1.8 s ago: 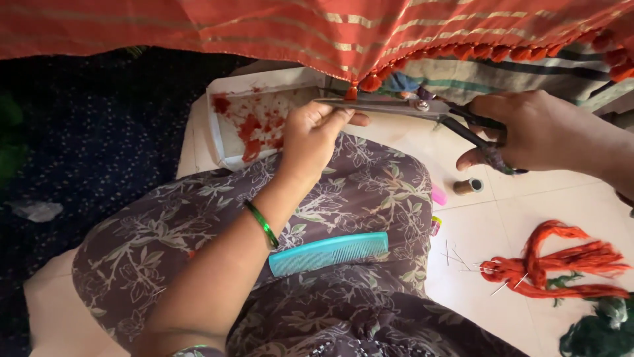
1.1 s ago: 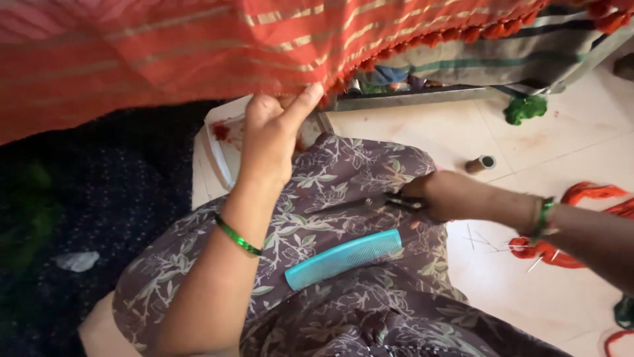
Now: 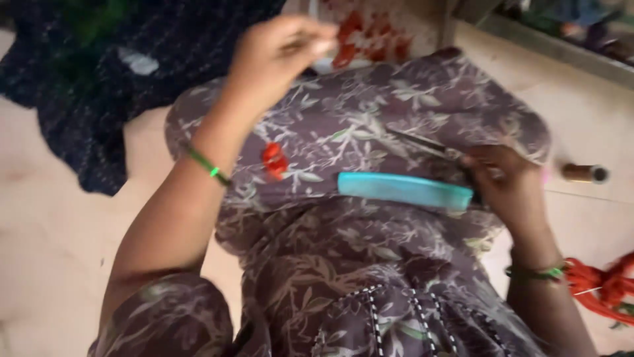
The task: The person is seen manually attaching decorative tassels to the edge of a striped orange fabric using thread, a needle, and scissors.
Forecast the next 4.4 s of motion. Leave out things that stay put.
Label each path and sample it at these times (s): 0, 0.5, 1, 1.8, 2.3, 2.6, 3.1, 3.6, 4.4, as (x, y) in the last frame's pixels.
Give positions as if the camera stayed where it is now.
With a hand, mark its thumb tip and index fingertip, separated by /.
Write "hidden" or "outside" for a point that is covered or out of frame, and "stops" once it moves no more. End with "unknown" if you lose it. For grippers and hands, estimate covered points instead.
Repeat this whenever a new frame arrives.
black-handled scissors: (454, 155) (454, 177) (432, 152) stops
orange thread bundle with needle: outside outside outside outside outside outside outside outside (458, 121)
left hand: (326, 48)/(330, 35) (293, 156)/(290, 151) (366, 138)/(366, 136) (402, 133)/(400, 131) (399, 138)/(398, 136) (402, 140)/(398, 137) (506, 271)/(521, 277) (458, 202)/(468, 194) (353, 91)/(362, 88)
right hand: (471, 163)/(471, 152) (465, 186)/(467, 178) outside (611, 264)/outside outside outside (611, 190)/(614, 191) outside (505, 162)/(501, 158)

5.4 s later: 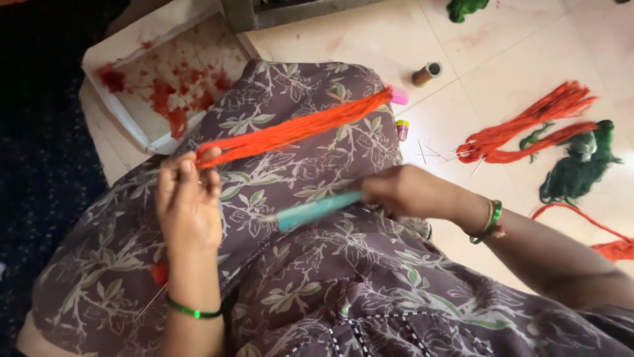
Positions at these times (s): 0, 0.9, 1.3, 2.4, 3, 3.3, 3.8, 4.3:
turquoise comb: (332, 205) (417, 55) (351, 80) (388, 76) (391, 59) (353, 88) (381, 55) (397, 61)
orange thread bundle with needle: (295, 129) (317, 143) (307, 150) (299, 147) (284, 155) (274, 163) (281, 167) (278, 171)
left hand: (185, 163)/(189, 159) (220, 206)/(224, 207) (201, 216)/(203, 216) (197, 225)/(198, 226) (183, 239)/(186, 241) (181, 254)/(178, 253) (175, 260)/(172, 258) (172, 260)/(170, 260)
right hand: (382, 189)/(366, 183) (411, 101)/(421, 86) (401, 111)/(405, 96) (399, 124)/(402, 113) (410, 102)/(413, 94) (379, 130)/(383, 118) (385, 111)/(386, 101) (398, 108)/(398, 87)

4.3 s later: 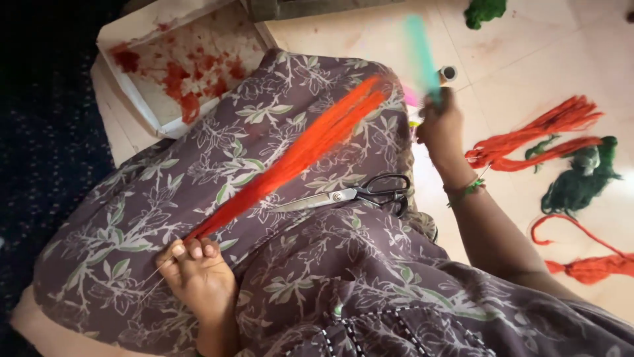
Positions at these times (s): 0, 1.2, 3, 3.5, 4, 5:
turquoise comb: (423, 60) (414, 82) (352, 217) (352, 217) (352, 217) (364, 179)
orange thread bundle with needle: (292, 164) (284, 169) hidden hidden hidden (415, 88)
left hand: (180, 247)/(178, 247) (162, 264)/(158, 265) (251, 127)/(232, 99) (274, 119)/(287, 107) (288, 142)/(289, 117) (296, 13)/(295, 29)
right hand: (420, 109)/(421, 87) (434, 122)/(430, 116) unknown

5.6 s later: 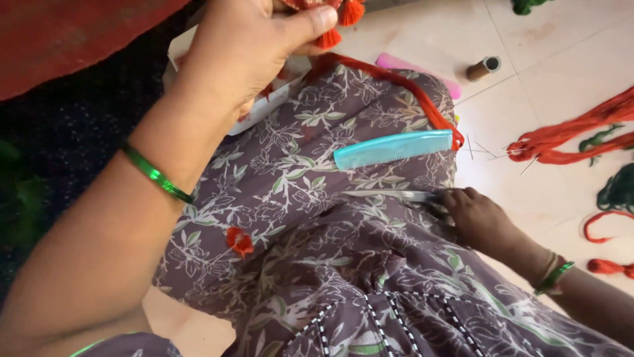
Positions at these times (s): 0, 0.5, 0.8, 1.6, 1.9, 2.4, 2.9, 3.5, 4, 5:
black-handled scissors: (416, 196) (464, 123) (462, 115) (385, 198) (378, 206) stops
orange thread bundle with needle: (391, 77) (391, 77) (391, 77) (391, 77) (391, 77) (531, 35) (402, 84) (302, 123) (265, 130) outside
striped orange fabric with tassels: (79, 35) outside outside outside outside outside outside outside outside outside
left hand: (327, 15)/(325, 13) (368, 36)/(356, 23) (370, 26)/(361, 21) outside outside outside (302, 76)/(279, 40) (290, 79)/(316, 87) (314, 65)/(328, 56) (279, 45)/(302, 37)
right hand: (451, 220)/(442, 199) (486, 188)/(496, 165) (477, 175)/(492, 150) (432, 225)/(416, 204) (479, 147)/(474, 139) (568, 18)/(567, 4) (341, 79)/(336, 80) (319, 97)/(309, 72) (327, 54)/(324, 46) outside

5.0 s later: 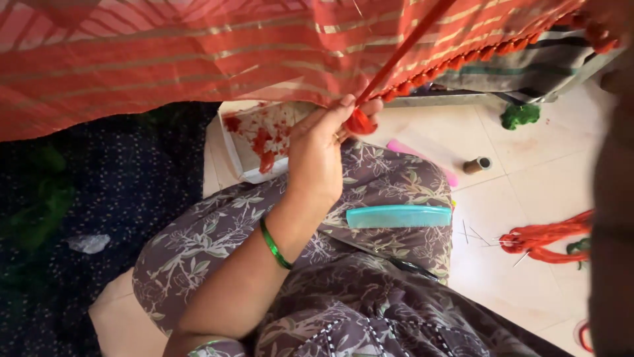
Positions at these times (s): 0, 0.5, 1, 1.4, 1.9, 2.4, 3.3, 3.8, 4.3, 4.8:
turquoise comb: (399, 216) (399, 216) (399, 216) (399, 216) (399, 216) (399, 216) (422, 123) (420, 109) (423, 125) (388, 194)
orange thread bundle with needle: (401, 55) (421, 60) (482, 138) (371, 183) (359, 130) (358, 135) (360, 127) (349, 140) (358, 124) (350, 127)
striped orange fabric with tassels: (282, 52) (290, 48) (302, 58) (268, 48) (305, 37) (301, 45) (295, 57) (290, 56) (303, 53) (296, 45)
left hand: (343, 106)/(358, 102) (339, 98)/(353, 97) (351, 122)/(352, 108) (347, 109)/(354, 109) (349, 116)/(352, 110) (358, 103)/(356, 102) (364, 99)/(365, 102) (357, 101)/(352, 112) (358, 100)/(361, 109) (351, 101)/(348, 112)

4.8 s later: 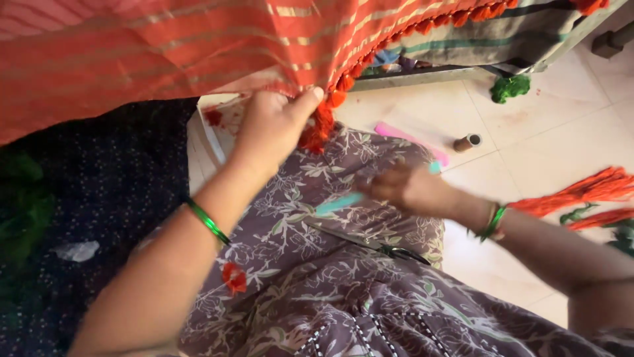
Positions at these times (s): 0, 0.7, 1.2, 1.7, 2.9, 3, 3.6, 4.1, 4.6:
turquoise comb: (369, 193) (380, 247) stops
orange thread bundle with needle: (318, 129) (325, 143) (328, 138) (331, 134) hidden hidden hidden hidden hidden
striped orange fabric with tassels: (253, 45) (283, 36) (274, 32) (269, 19) (262, 57) (257, 56) (255, 63) (261, 60) (230, 39)
left hand: (318, 101)/(317, 112) (331, 122)/(324, 115) (329, 128)/(321, 121) (331, 116)/(337, 121) (325, 138)/(331, 132) (321, 134)/(330, 129) (318, 127)/(325, 131) (326, 140)/(330, 141) (295, 134)/(302, 125)
right hand: (378, 201)/(353, 194) (337, 124)/(334, 124) (331, 106)/(318, 101) (351, 92)/(368, 74) (338, 186)/(309, 144) (342, 194)/(313, 149) (380, 187)/(368, 152) (365, 141)/(352, 129) (282, 121)/(266, 121)

